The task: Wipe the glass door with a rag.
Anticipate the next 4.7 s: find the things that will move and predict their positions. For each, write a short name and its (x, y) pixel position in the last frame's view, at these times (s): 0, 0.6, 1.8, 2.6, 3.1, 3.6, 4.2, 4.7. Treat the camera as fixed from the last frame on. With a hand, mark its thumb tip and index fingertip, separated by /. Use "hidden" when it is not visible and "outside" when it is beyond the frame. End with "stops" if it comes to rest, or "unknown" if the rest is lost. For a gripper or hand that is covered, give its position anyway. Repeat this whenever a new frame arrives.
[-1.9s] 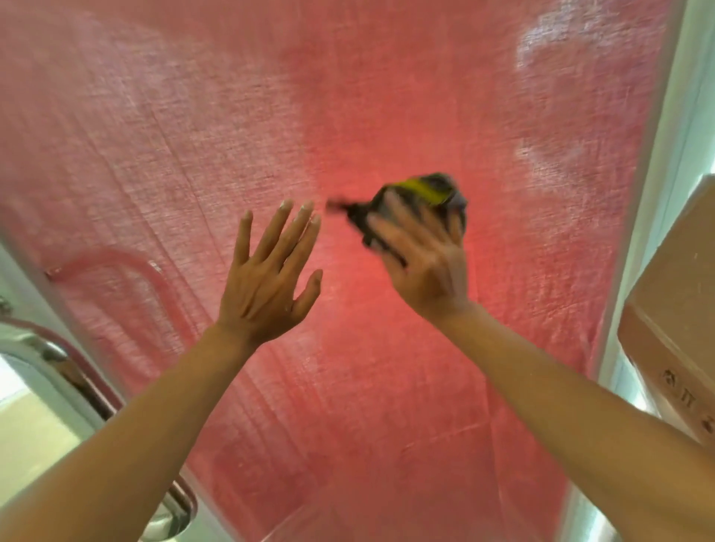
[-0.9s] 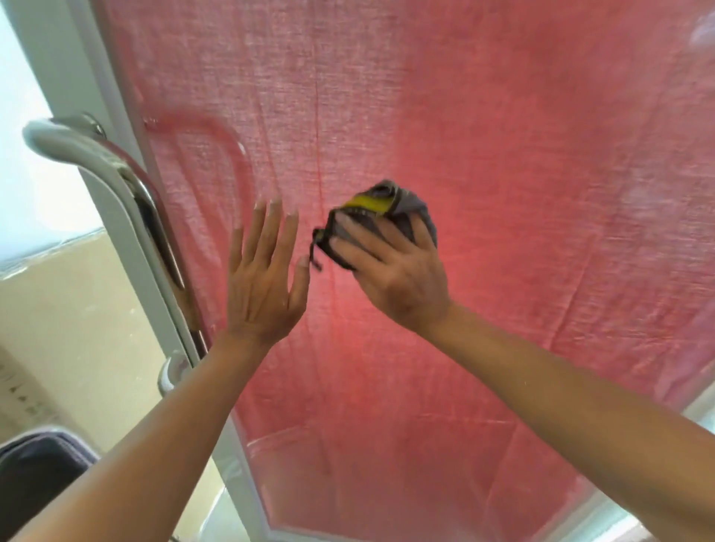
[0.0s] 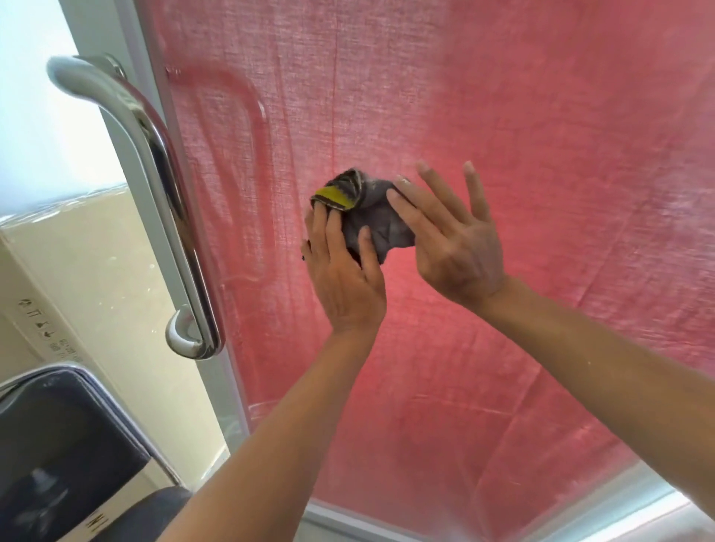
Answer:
dark grey and yellow rag: (360, 212) (303, 320) (299, 250) (287, 240) (284, 297) (303, 281) (330, 194) (349, 175)
left hand: (358, 231)/(333, 209) (339, 307)/(332, 313) (308, 256)/(290, 243) (303, 249)/(275, 230) (293, 292)/(273, 290) (317, 292)/(279, 273) (356, 217)/(350, 177) (372, 205)/(377, 161)
right hand: (428, 210)/(403, 184) (415, 266)/(392, 241) (406, 243)/(386, 219) (403, 250)/(384, 223) (392, 277)/(372, 255) (392, 284)/(377, 262) (409, 242)/(419, 203) (409, 235)/(400, 198)

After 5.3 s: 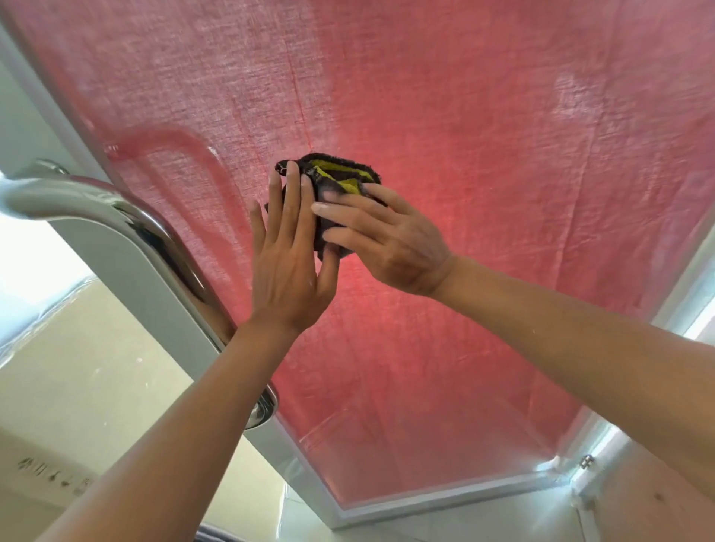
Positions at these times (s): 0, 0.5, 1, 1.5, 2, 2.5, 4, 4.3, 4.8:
dark grey and yellow rag: (327, 199) (349, 223) (370, 274) (357, 320) (362, 361) (395, 344) (393, 386) (472, 366) (473, 377)
left hand: (329, 229)/(293, 176) (319, 281)/(292, 245) (320, 320)/(300, 294) (316, 349)/(305, 326) (321, 359)/(307, 338) (333, 371)/(320, 353) (337, 379)/(324, 361) (361, 381)/(353, 364) (372, 384)/(364, 368)
right hand: (345, 224)/(331, 219) (344, 245)/(356, 223) (361, 299)/(359, 278) (348, 341)/(346, 330) (364, 375)/(362, 367) (384, 357)/(387, 341) (380, 396)/(374, 387) (455, 365)/(461, 351) (449, 377)/(454, 361)

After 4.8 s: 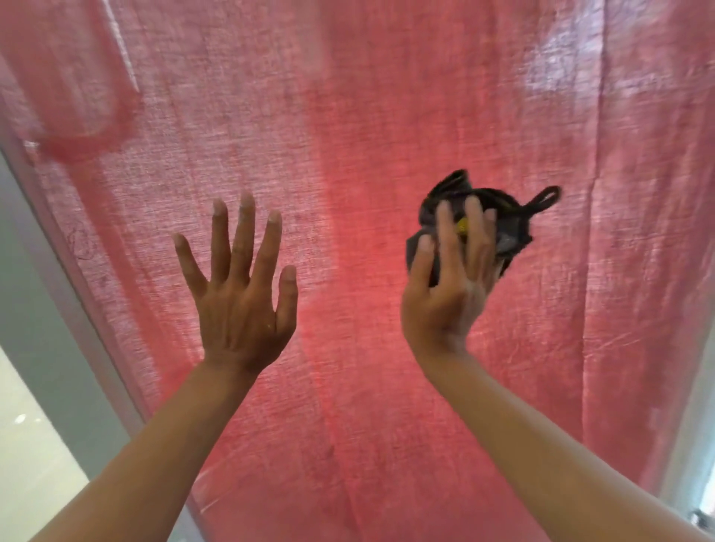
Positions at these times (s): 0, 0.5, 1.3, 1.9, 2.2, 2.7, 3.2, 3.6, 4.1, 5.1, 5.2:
dark grey and yellow rag: (471, 229) (392, 176) outside outside outside outside outside outside outside hidden hidden
left hand: (284, 257)/(265, 206) (286, 215)/(270, 159) (195, 68)/outside outside outside outside outside outside outside unknown
right hand: (428, 234)/(434, 206) (360, 204)/(348, 174) outside outside outside outside outside outside outside unknown

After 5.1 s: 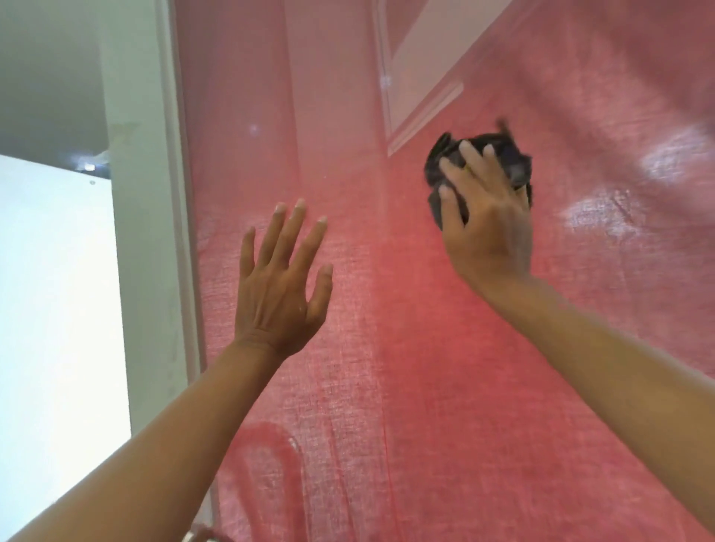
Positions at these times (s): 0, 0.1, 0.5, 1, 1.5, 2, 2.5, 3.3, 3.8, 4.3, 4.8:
dark grey and yellow rag: (478, 177) (463, 157) (405, 91) (401, 70) (402, 61) (384, 44) (426, 69) (443, 41) (575, 64) (656, 59) (641, 52)
left hand: (322, 263)/(318, 217) (310, 236)/(304, 190) (280, 193)/(273, 148) (270, 180)/(262, 133) (276, 155)/(269, 110) (292, 111)/(283, 69) (319, 108)/(308, 65) (333, 104)/(328, 62) (373, 107)/(360, 65) (457, 117)/(441, 74) (459, 119)/(441, 74)
right hand: (450, 184)/(447, 156) (424, 168)/(422, 141) (372, 100)/(370, 74) (362, 80)/(362, 56) (363, 76)/(362, 52) (348, 53)/(344, 36) (393, 86)/(388, 66) (414, 45)/(408, 22) (546, 54)/(551, 30) (621, 55)/(621, 30) (609, 41)/(607, 18)

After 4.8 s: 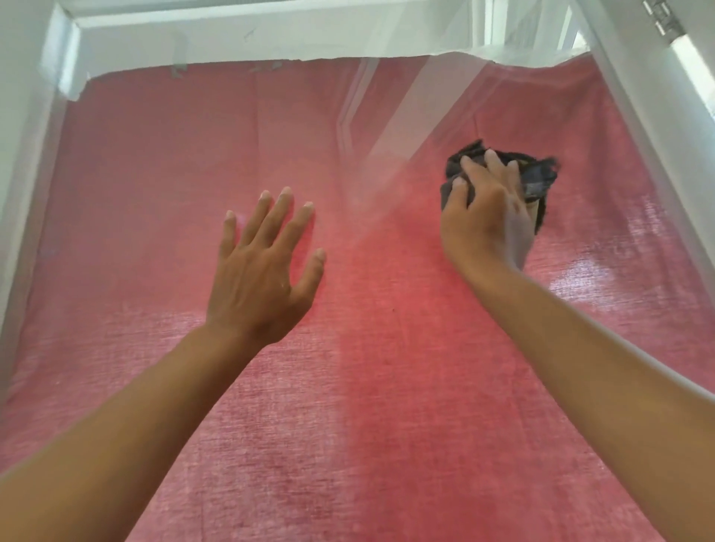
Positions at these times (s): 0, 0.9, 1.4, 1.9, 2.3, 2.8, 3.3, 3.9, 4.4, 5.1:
dark grey and yellow rag: (498, 186) (398, 170) (499, 219) (594, 226) (612, 251) (558, 323) (494, 407) (559, 381) (591, 422) outside
left hand: (316, 250)/(306, 203) (309, 249)/(303, 204) (384, 243)/(377, 200) (449, 251)/(438, 206) (452, 260)/(439, 213) (421, 350)/(426, 299) (409, 397)/(415, 338) (409, 409)/(415, 348) (422, 468)/(432, 412) outside/(485, 506)
right hand: (464, 176)/(464, 156) (368, 179)/(357, 164) (471, 233)/(458, 208) (556, 230)/(545, 202) (568, 246)/(566, 217) (517, 330)/(512, 293) (466, 423)/(454, 385) (526, 385)/(519, 345) (545, 426)/(542, 387) outside

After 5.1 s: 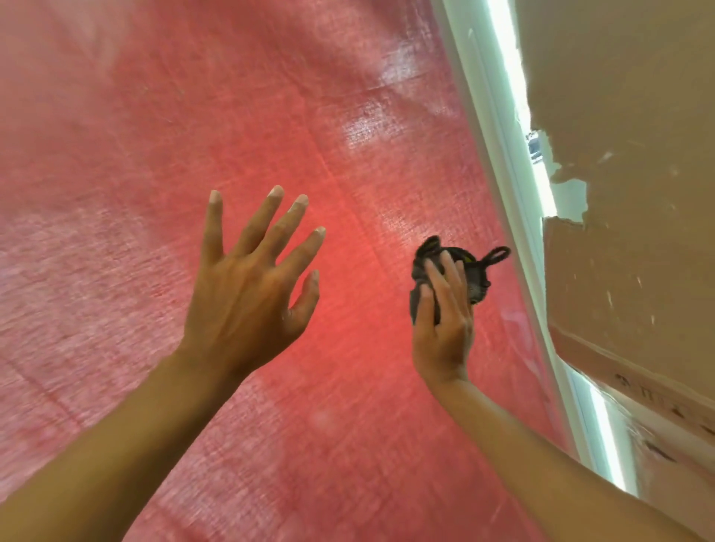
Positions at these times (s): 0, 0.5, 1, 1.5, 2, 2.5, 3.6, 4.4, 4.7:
dark grey and yellow rag: (449, 279) (449, 328) (498, 332) (496, 331) (517, 343) (474, 335) (380, 427) (282, 333) (264, 413)
left hand: (310, 265)/(310, 226) (358, 286)/(358, 250) (389, 307)/(388, 273) (404, 310)/(401, 277) (407, 310)/(403, 277) (389, 361)/(390, 325) (313, 459)/(293, 417) (210, 478)/(154, 442) (204, 481)/(150, 443)
right hand: (427, 284)/(423, 261) (428, 331)/(428, 303) (481, 328)/(486, 304) (477, 330)/(483, 308) (499, 338)/(506, 319) (451, 346)/(455, 318) (361, 455)/(339, 439) (255, 361)/(240, 334) (240, 450)/(216, 430)

